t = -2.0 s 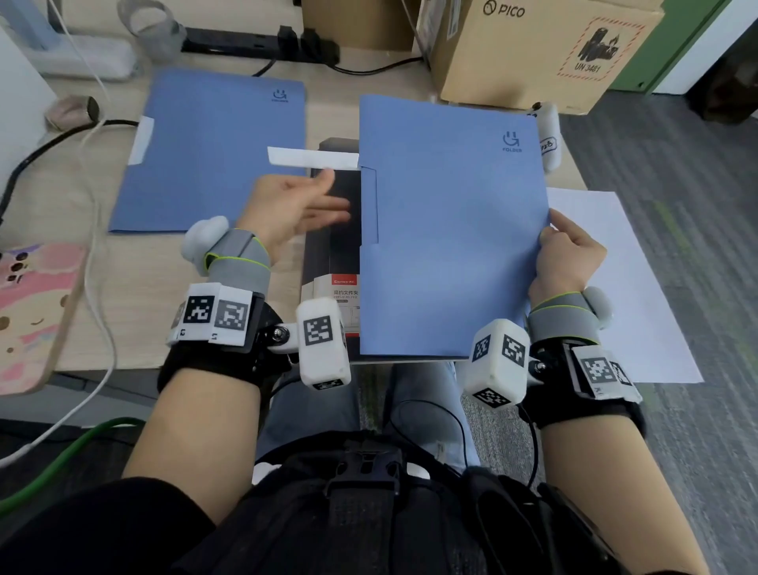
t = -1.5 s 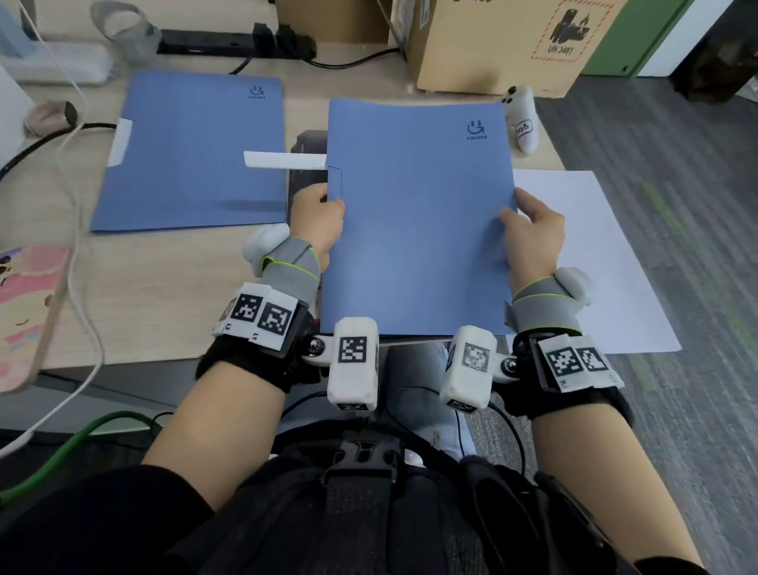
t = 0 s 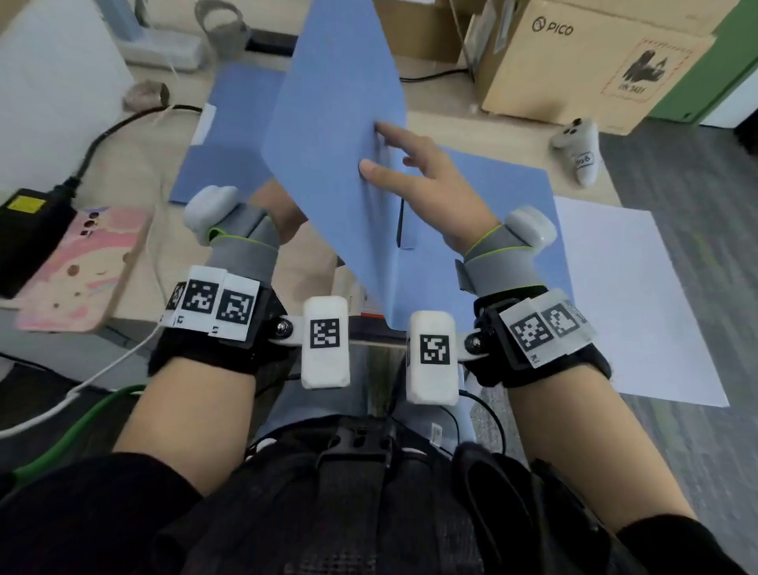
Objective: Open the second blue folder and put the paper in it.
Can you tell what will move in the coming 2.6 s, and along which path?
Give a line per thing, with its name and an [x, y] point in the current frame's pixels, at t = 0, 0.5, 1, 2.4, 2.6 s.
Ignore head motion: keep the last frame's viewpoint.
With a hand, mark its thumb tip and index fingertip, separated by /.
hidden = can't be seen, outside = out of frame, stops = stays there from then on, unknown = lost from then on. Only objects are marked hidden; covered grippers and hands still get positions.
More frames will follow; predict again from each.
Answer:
blue paper folder: [397, 202] [391, 236] [388, 234] [394, 236] [396, 236]
right hand: [365, 160]/[377, 123] [313, 229]/[351, 173] [330, 249]/[347, 183] [395, 228]/[394, 203] [394, 232]/[391, 208]

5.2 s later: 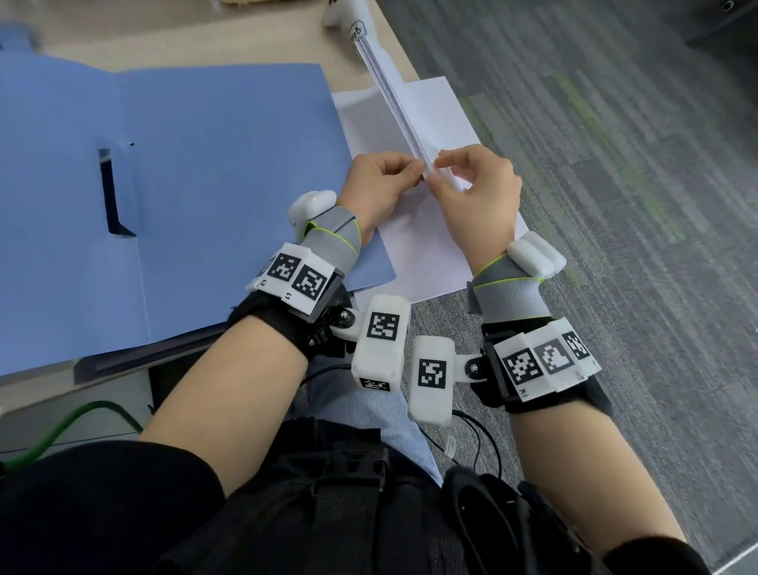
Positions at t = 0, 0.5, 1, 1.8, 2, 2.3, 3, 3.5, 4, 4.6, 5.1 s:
blue paper folder: [160, 207] [160, 207] [160, 207] [160, 207] [160, 207] [160, 207] [160, 207] [169, 252] [175, 251] [178, 226] [195, 232]
white paper sheets: [409, 133] [413, 135] [415, 129] [286, 39] [145, 29] [109, 54] [94, 95] [144, 169] [151, 178] [138, 202] outside
left hand: [418, 165]/[425, 170] [422, 166]/[425, 184] [423, 156]/[431, 169] [229, 55]/[253, 51] [123, 61]/[121, 25] [129, 90]/[151, 94] [57, 104]/[74, 102] [88, 192]/[117, 170] [94, 204]/[131, 177] [112, 214]/[163, 198] [104, 211]/[154, 186]
right hand: [425, 171]/[431, 162] [433, 173]/[439, 157] [418, 204]/[447, 162] [445, 64]/[461, 3] [352, 94]/[352, 72] [299, 122]/[307, 111] [288, 138]/[295, 122] [296, 193]/[315, 184] [296, 201]/[325, 194] [287, 205]/[331, 163] [173, 201]/[168, 178]

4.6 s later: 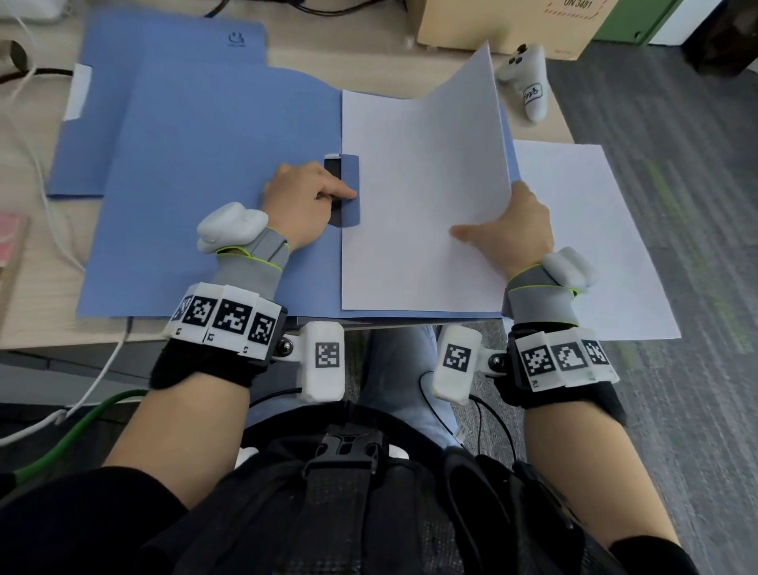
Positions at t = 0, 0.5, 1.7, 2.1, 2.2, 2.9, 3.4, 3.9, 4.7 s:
blue paper folder: [308, 213] [306, 225] [197, 167] [330, 162] [407, 147] [455, 218] [451, 217] [445, 205] [432, 158]
white paper sheets: [426, 199] [376, 201] [376, 201] [376, 201] [376, 201] [376, 201] hidden hidden hidden
white label strip: hidden hidden hidden [307, 161] [307, 161] [307, 161] [307, 161] [307, 161] [319, 130]
left hand: [314, 194]/[351, 192] [320, 192]/[357, 181] [54, 121]/[84, 45] [292, 138]/[333, 99] [331, 150]/[372, 118] [380, 207]/[401, 200] [390, 211]/[399, 213] [406, 211]/[393, 207] [293, 103]/[299, 98]
right hand: [454, 224]/[498, 198] [380, 198]/[375, 178] [327, 186]/[339, 181] unknown

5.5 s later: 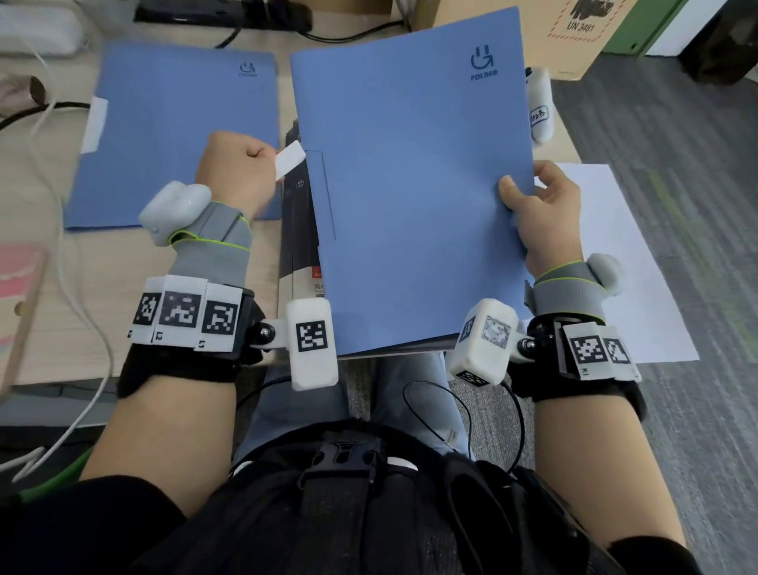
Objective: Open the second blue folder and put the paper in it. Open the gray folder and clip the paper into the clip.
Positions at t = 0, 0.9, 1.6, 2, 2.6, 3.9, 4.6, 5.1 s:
blue paper folder: [417, 184] [418, 170] [381, 169] [333, 174] [217, 138] [207, 137] [180, 128] [180, 128]
white label strip: [288, 159] [304, 172] [274, 161] [216, 162] [80, 111] [92, 118] stops
gray plastic clip folder: [300, 231] [300, 231] [300, 231] [300, 231] [300, 231] [300, 231] [300, 231] [390, 246]
left hand: [265, 159]/[278, 175] [294, 173]/[313, 164] [277, 190]/[300, 184] [229, 218]/[246, 203] [99, 160]/[112, 151] [95, 153]/[83, 150] [270, 150]/[282, 141] [317, 227]/[303, 233]
right hand: [500, 181]/[506, 173] [498, 183]/[508, 179] [459, 176]/[462, 170] [400, 163]/[394, 159] [269, 133]/[268, 121] [221, 131]/[254, 110] [357, 141]/[339, 134] [468, 234]/[486, 218]

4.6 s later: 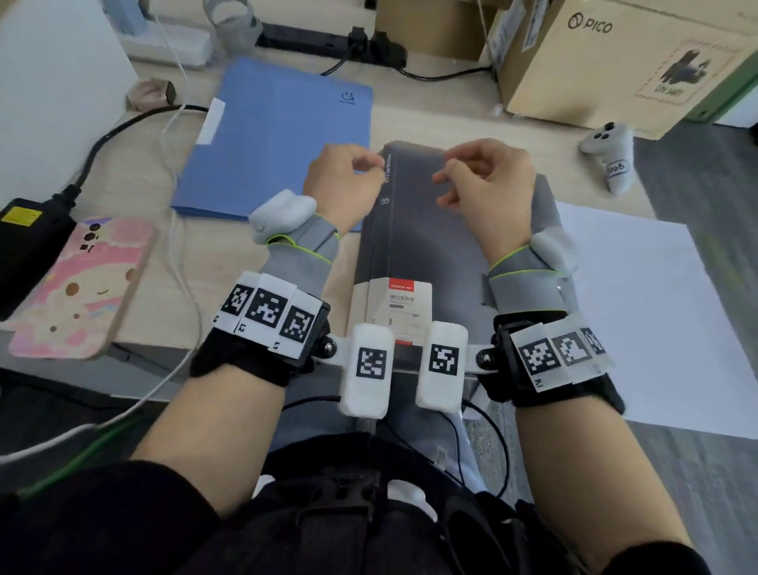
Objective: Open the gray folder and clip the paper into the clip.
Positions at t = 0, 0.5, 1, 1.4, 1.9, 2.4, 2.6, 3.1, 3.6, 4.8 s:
gray plastic clip folder: [450, 249] [469, 266] [491, 255] [534, 248] [556, 282] [576, 284] [596, 277] [581, 247] [465, 283] [401, 257]
left hand: [374, 169]/[384, 162] [399, 243]/[382, 248] [444, 203]/[401, 194] [465, 188]/[441, 173] [479, 232]/[456, 225] [473, 239]/[456, 239] [468, 249]/[465, 262] [469, 241]/[461, 243] [361, 142]/[386, 165] [240, 219]/[240, 236]
right hand: [458, 170]/[445, 163] [544, 273]/[562, 260] [556, 271]/[580, 255] [633, 293]/[649, 280] [676, 338]/[686, 321] [742, 338]/[730, 326] outside/[746, 279] [679, 181]/[657, 191] [443, 127]/[437, 94] [343, 229]/[406, 187]

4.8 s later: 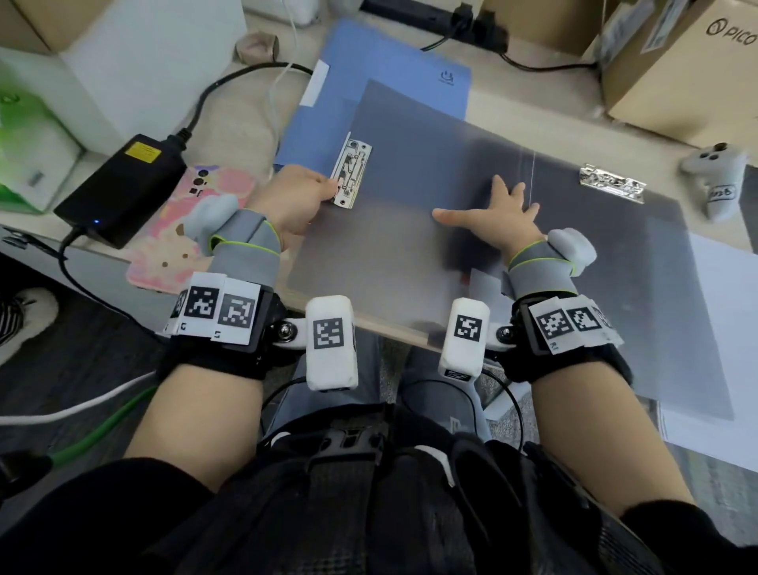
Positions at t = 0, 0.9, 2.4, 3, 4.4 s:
gray plastic clip folder: [497, 249] [504, 244] [518, 251] [504, 251] [511, 251]
left hand: [342, 186]/[341, 203] [336, 196]/[345, 185] [372, 108]/[373, 116] [572, 138]/[568, 147] [660, 157]/[647, 160]
right hand: [435, 212]/[499, 178] [429, 211]/[501, 186] [465, 179]/[500, 179] [606, 184]/[635, 175] [584, 207]/[650, 197]

